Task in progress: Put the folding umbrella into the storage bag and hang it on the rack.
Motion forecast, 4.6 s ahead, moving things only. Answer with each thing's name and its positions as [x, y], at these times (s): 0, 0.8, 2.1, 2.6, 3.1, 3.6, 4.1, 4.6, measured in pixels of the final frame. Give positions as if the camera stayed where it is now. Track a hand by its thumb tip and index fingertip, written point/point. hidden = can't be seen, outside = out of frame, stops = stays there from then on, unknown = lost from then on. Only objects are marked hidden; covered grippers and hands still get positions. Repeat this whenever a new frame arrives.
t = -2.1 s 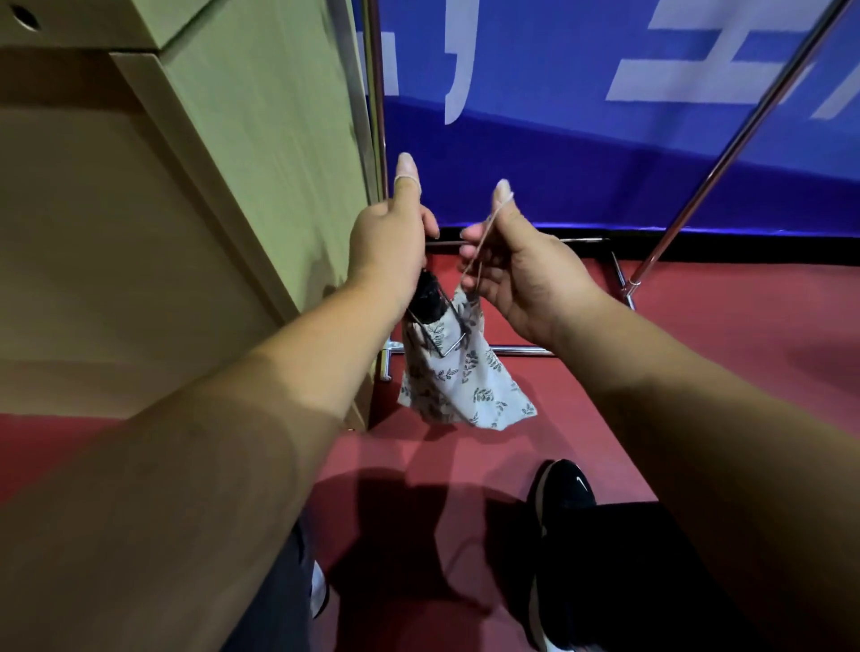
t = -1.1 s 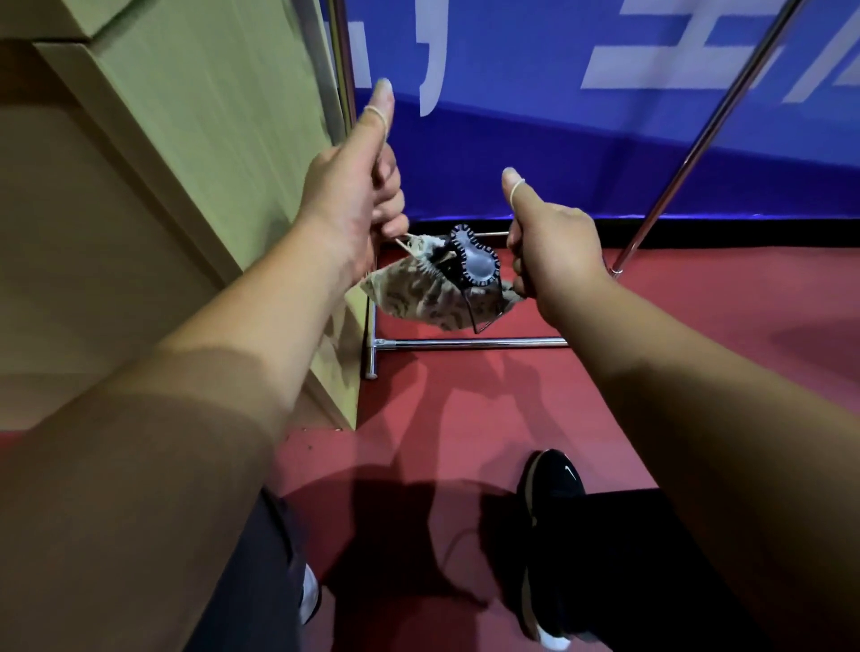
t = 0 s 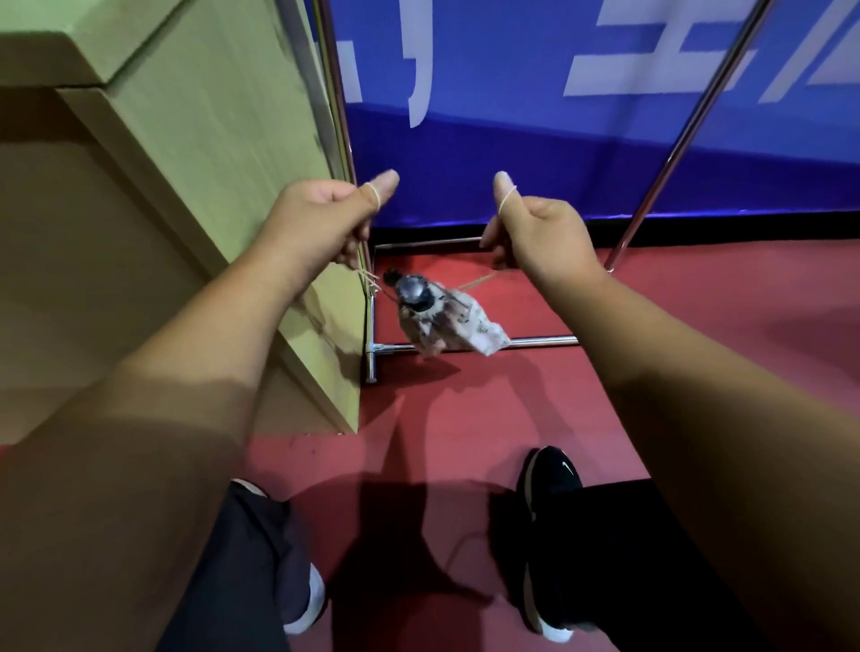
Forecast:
white leaf-print drawstring bag: [450, 325] [407, 370] [407, 360] [433, 355] [400, 376] [433, 363] [397, 396] [394, 398]
black hand pump (folding umbrella): [414, 290] [415, 312] [386, 298] [387, 321] [412, 315] [428, 314] [403, 346] [386, 329]
left hand: [397, 179]/[365, 232] [400, 146]/[397, 193] [334, 117]/[377, 188] [396, 293]/[407, 288] [406, 299]/[405, 301] [421, 276]/[428, 273] [420, 265]/[421, 253] [397, 246]/[398, 247]
right hand: [497, 177]/[489, 247] [444, 238]/[423, 210] [424, 265]/[411, 261] [419, 263]/[409, 262] [418, 258]/[413, 257] [435, 241]/[429, 240] [439, 234]/[433, 230] [429, 289]/[394, 280]

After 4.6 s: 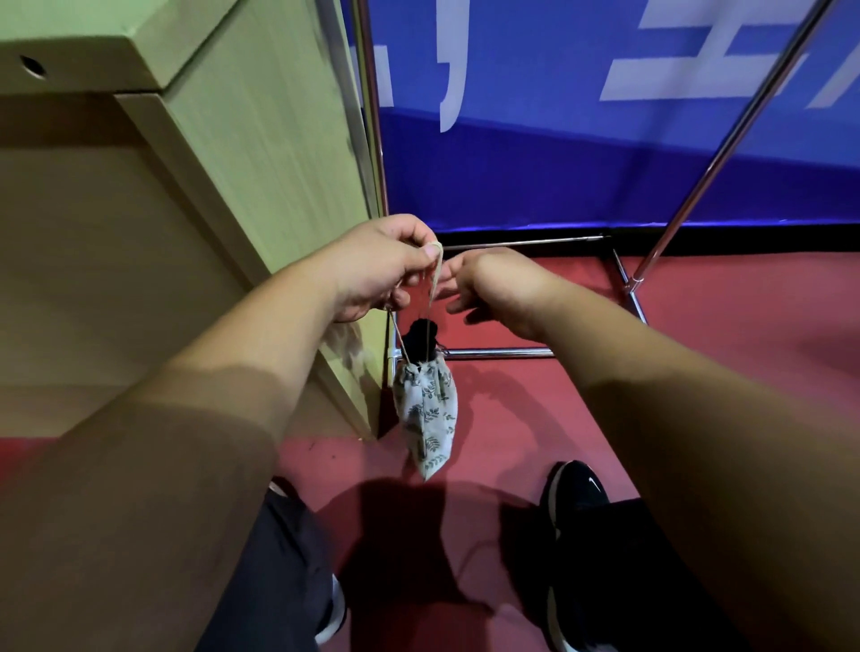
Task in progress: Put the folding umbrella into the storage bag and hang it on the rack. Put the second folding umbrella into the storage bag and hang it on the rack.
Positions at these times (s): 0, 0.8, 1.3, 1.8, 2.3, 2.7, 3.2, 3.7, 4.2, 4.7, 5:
white leaf-print drawstring bag: [426, 410] [427, 347] [472, 346] [440, 197] [474, 85] [443, 31] [471, 80] [448, 48] stops
black hand pump (folding umbrella): [421, 339] [441, 290] [474, 234] [472, 11] outside outside outside outside outside stops
left hand: [434, 254]/[436, 255] [386, 168]/[377, 213] [409, 13]/[402, 37] outside outside outside outside outside outside outside outside
right hand: [465, 299]/[429, 289] [433, 211]/[411, 213] [490, 15]/[467, 22] outside outside outside outside outside outside outside outside

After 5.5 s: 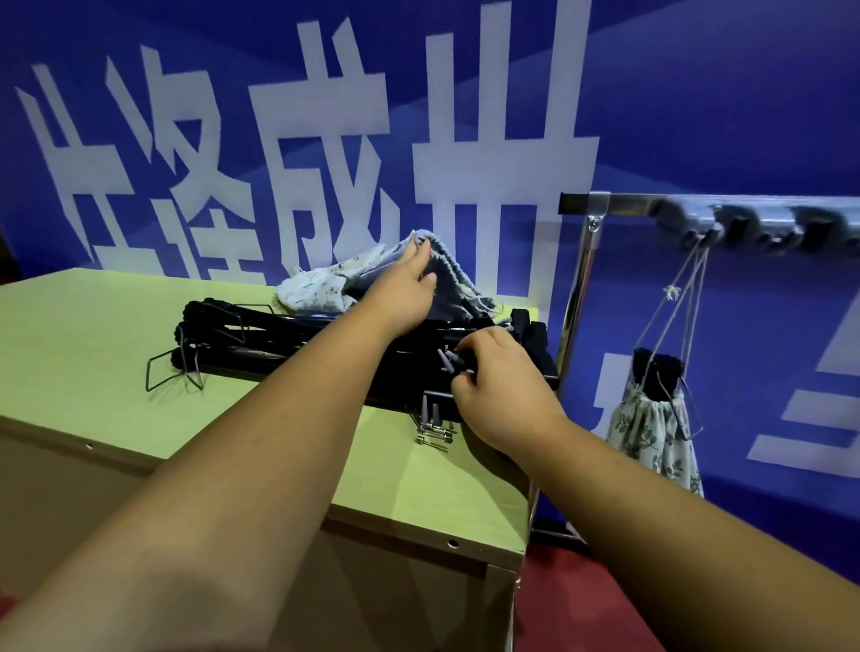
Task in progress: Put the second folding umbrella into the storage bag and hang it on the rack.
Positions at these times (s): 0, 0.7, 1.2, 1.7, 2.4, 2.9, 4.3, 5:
light blue floral drawstring bag: [441, 280] [461, 219] [578, 334] [625, 437] outside [430, 608] [403, 599] [437, 627]
small metal inflation needle: [431, 444] hidden hidden hidden hidden hidden [424, 436] [452, 522]
left hand: [429, 273]/[425, 239] outside outside [680, 180]/[694, 159] [554, 468]/[572, 481] [405, 519]/[394, 534] [401, 475]/[377, 497] [422, 550]/[432, 572]
right hand: [462, 372]/[457, 349] [507, 192]/[520, 174] outside outside [755, 521]/[763, 549] [541, 585]/[548, 592] [463, 452]/[445, 451] [495, 551]/[506, 590]

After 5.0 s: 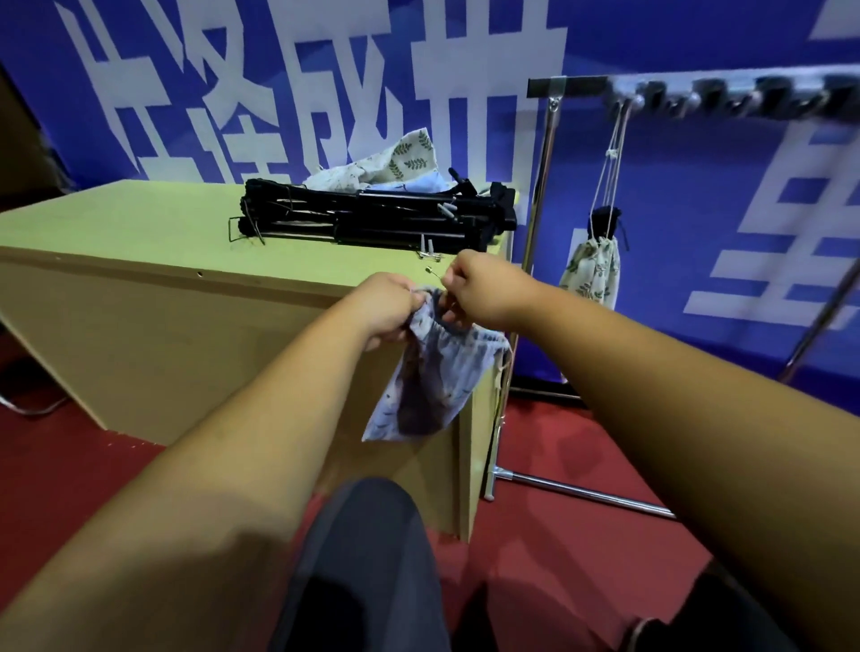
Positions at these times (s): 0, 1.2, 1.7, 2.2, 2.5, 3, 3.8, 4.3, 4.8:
light blue floral drawstring bag: [433, 374] [554, 522] [520, 508] stops
black hand pump (folding umbrella): [390, 210] [390, 210] [390, 210] [390, 210] [390, 210] [390, 210] [398, 207] [405, 159] [406, 137]
left hand: [420, 298]/[425, 305] [528, 443]/[529, 452] [515, 459]/[514, 464] [510, 436]/[510, 443] [500, 362]/[506, 374] [404, 240]/[416, 247] [366, 250]/[374, 248] [364, 240]/[371, 248] [369, 242]/[379, 242]
right hand: [459, 287]/[464, 304] [574, 456]/[559, 442] [568, 477]/[537, 459] [536, 431]/[524, 425] [527, 322]/[506, 325] [482, 212]/[461, 218] [388, 208]/[394, 189] [393, 169]/[382, 142] [370, 152]/[393, 131]

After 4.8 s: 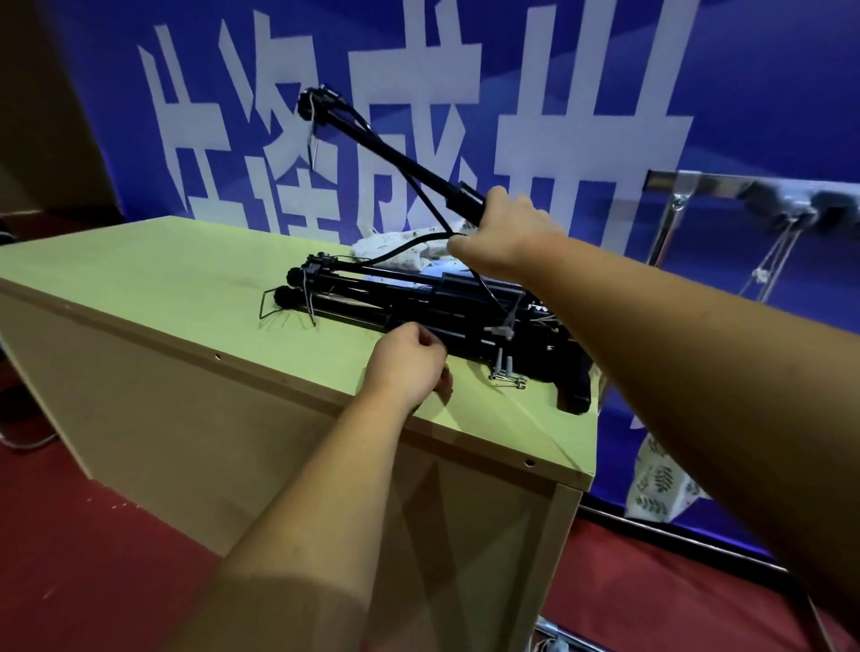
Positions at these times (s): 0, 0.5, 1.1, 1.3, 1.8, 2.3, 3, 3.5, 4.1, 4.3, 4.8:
black hand pump (folding umbrella): [504, 231] [517, 215] [576, 182] [621, 170] outside outside outside [756, 632] [748, 624] [759, 629] [789, 626]
left hand: [435, 352]/[447, 353] [454, 337]/[445, 328] [459, 361]/[428, 343] [464, 363]/[442, 350] [632, 257]/[592, 238] [803, 436]/[835, 460] [746, 641]/outside [715, 648]/outside outside outside outside
right hand: [454, 243]/[484, 218] [503, 217]/[505, 200] [551, 170]/[557, 158] [588, 160]/[595, 155] [800, 212]/[827, 209] outside [759, 592]/[770, 601] [738, 559]/[738, 570] [750, 532]/[736, 558] [765, 537]/[773, 582] [812, 542]/[788, 570]

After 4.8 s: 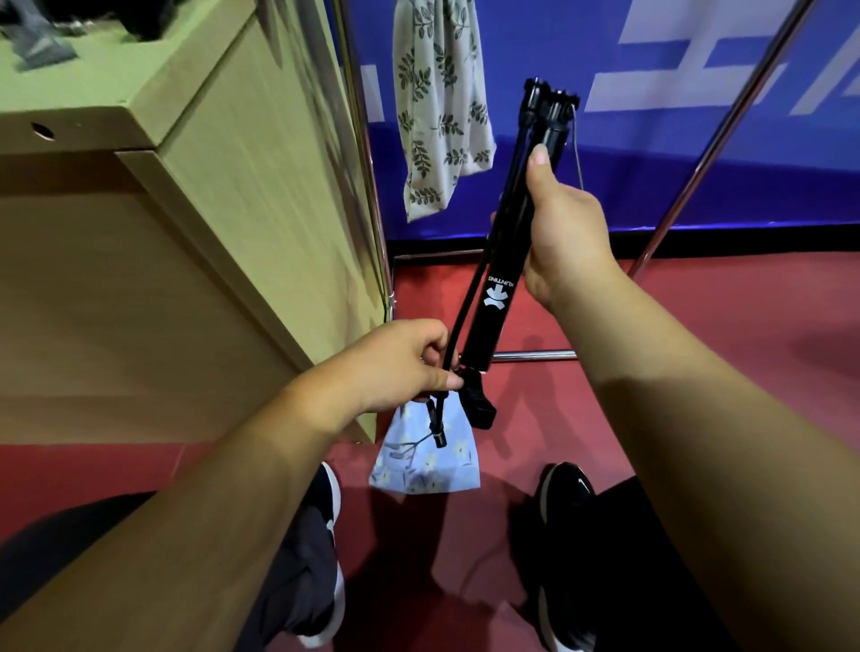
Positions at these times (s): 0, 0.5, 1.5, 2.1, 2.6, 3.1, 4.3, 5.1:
light blue floral drawstring bag: [427, 450] [427, 450] [427, 450] [427, 450] [427, 450] [427, 450] [438, 421] [441, 420]
black hand pump (folding umbrella): [511, 249] [522, 246] [503, 232] [493, 251] [510, 336] [529, 420] [502, 417] [491, 417]
left hand: [457, 384]/[442, 368] [443, 354]/[444, 349] [449, 369]/[445, 341] [451, 371]/[444, 359] [423, 385]/[417, 366] [437, 408]/[435, 352] [425, 404]/[426, 398] [427, 382]/[428, 389]
right hand: [528, 151]/[517, 197] [515, 164]/[513, 188] [500, 156]/[492, 192] [506, 160]/[484, 212] [456, 305]/[457, 297] [495, 422]/[494, 423] [479, 398]/[482, 406] [474, 393]/[475, 400]

